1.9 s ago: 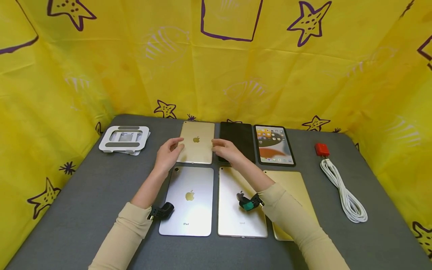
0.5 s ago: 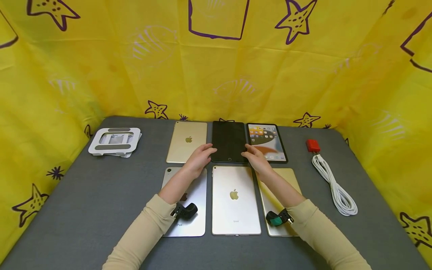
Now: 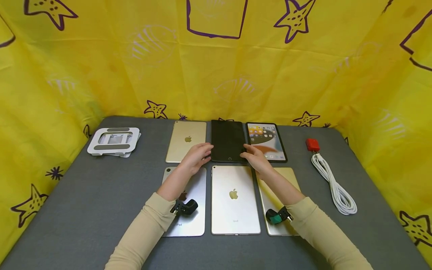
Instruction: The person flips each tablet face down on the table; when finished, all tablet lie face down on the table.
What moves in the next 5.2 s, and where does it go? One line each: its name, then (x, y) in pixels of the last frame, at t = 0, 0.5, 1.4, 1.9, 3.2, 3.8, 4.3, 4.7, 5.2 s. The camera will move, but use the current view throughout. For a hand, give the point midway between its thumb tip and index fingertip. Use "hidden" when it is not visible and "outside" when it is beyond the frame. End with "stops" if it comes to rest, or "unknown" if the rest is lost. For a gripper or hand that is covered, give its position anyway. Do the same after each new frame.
dark gray tablet with black screen: (228, 141) (224, 135) (225, 130) (226, 131) (235, 134) (234, 138) (230, 140) stops
left hand: (209, 145) (209, 137) (224, 131) (224, 133) (228, 153) (221, 153) (217, 153) stops
right hand: (241, 149) (233, 150) (229, 126) (224, 121) (245, 125) (248, 133) (246, 141) (246, 144) (245, 145)

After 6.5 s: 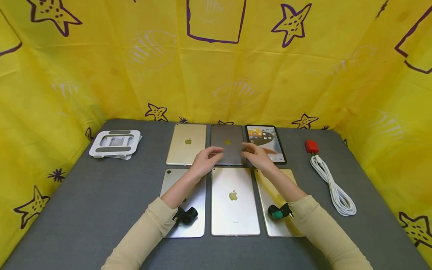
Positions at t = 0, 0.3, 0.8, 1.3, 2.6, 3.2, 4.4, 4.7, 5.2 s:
gray tablet with colorful home screen: (265, 144) (265, 144) (265, 144) (265, 144) (261, 139) (257, 134) (261, 133) (261, 133) (267, 133)
left hand: (221, 153) (234, 152) (251, 152) (250, 150) (249, 147) (257, 139) (266, 135) (267, 136) (269, 149)
right hand: (241, 148) (252, 148) (278, 151) (281, 154) (275, 155) (264, 154) (262, 120) (262, 123) (271, 122)

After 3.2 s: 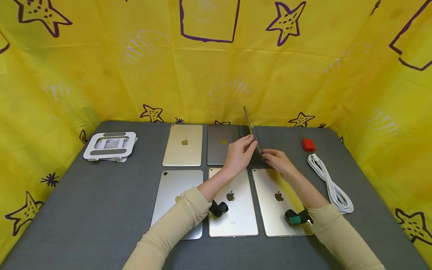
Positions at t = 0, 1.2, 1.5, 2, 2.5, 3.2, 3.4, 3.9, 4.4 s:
gray tablet with colorful home screen: (254, 133) (257, 133) (257, 133) (263, 133) (268, 135) (269, 141) (266, 142) (265, 144) (264, 145)
left hand: (254, 138) (263, 135) (264, 136) (266, 148) (262, 157) (255, 156) stops
right hand: (261, 153) (258, 120) (258, 122) (267, 122) (276, 125) (283, 136) (284, 141) (284, 147) (281, 150)

